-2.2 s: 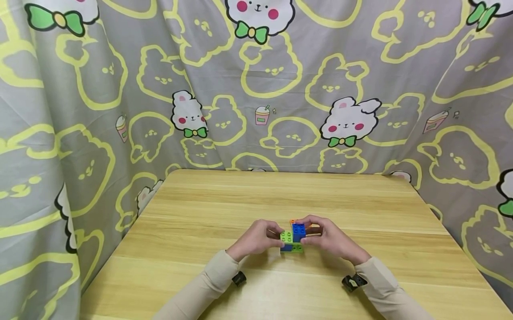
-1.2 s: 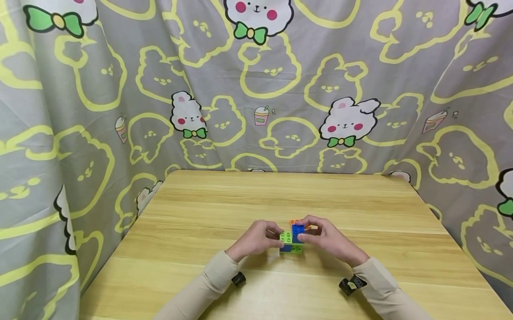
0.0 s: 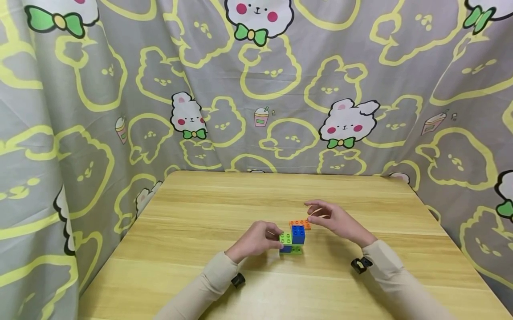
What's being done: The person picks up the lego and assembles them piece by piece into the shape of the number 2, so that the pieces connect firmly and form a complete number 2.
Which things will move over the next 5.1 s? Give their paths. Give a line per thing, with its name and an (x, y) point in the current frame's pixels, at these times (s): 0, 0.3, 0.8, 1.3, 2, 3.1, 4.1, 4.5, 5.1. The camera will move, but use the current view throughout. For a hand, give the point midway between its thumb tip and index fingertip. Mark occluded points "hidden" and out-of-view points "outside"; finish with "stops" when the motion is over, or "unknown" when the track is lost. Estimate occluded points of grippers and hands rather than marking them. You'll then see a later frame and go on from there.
flat orange lego plate: (300, 224) (300, 224) (300, 224) (299, 224) (303, 210) (296, 224) (295, 227) stops
left hand: (285, 244) (285, 244) (285, 244) (285, 244) (286, 234) (286, 228) (286, 233) stops
right hand: (307, 213) (306, 216) (301, 225) (301, 227) (307, 215) (298, 229) stops

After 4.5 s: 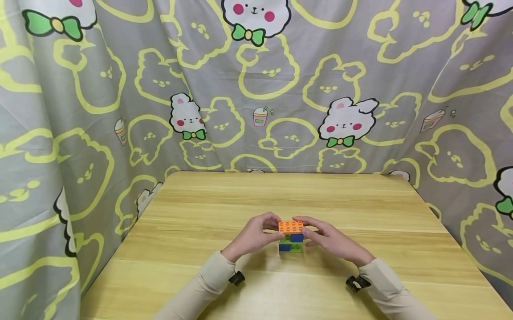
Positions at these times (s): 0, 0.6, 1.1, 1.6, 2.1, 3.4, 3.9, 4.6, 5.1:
right hand: (298, 226) (298, 227) (298, 227) (298, 227) (298, 228) (302, 234) (300, 237) (300, 232) (299, 229)

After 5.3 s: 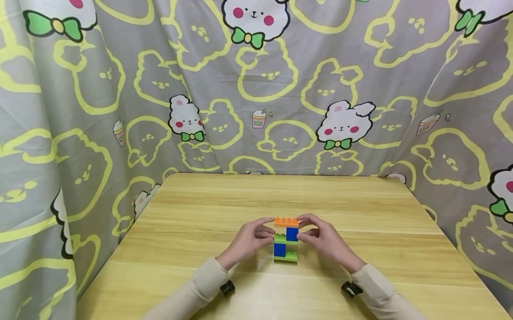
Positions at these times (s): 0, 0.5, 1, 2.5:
blue square lego brick: (293, 234) (291, 231) (290, 228) (289, 223)

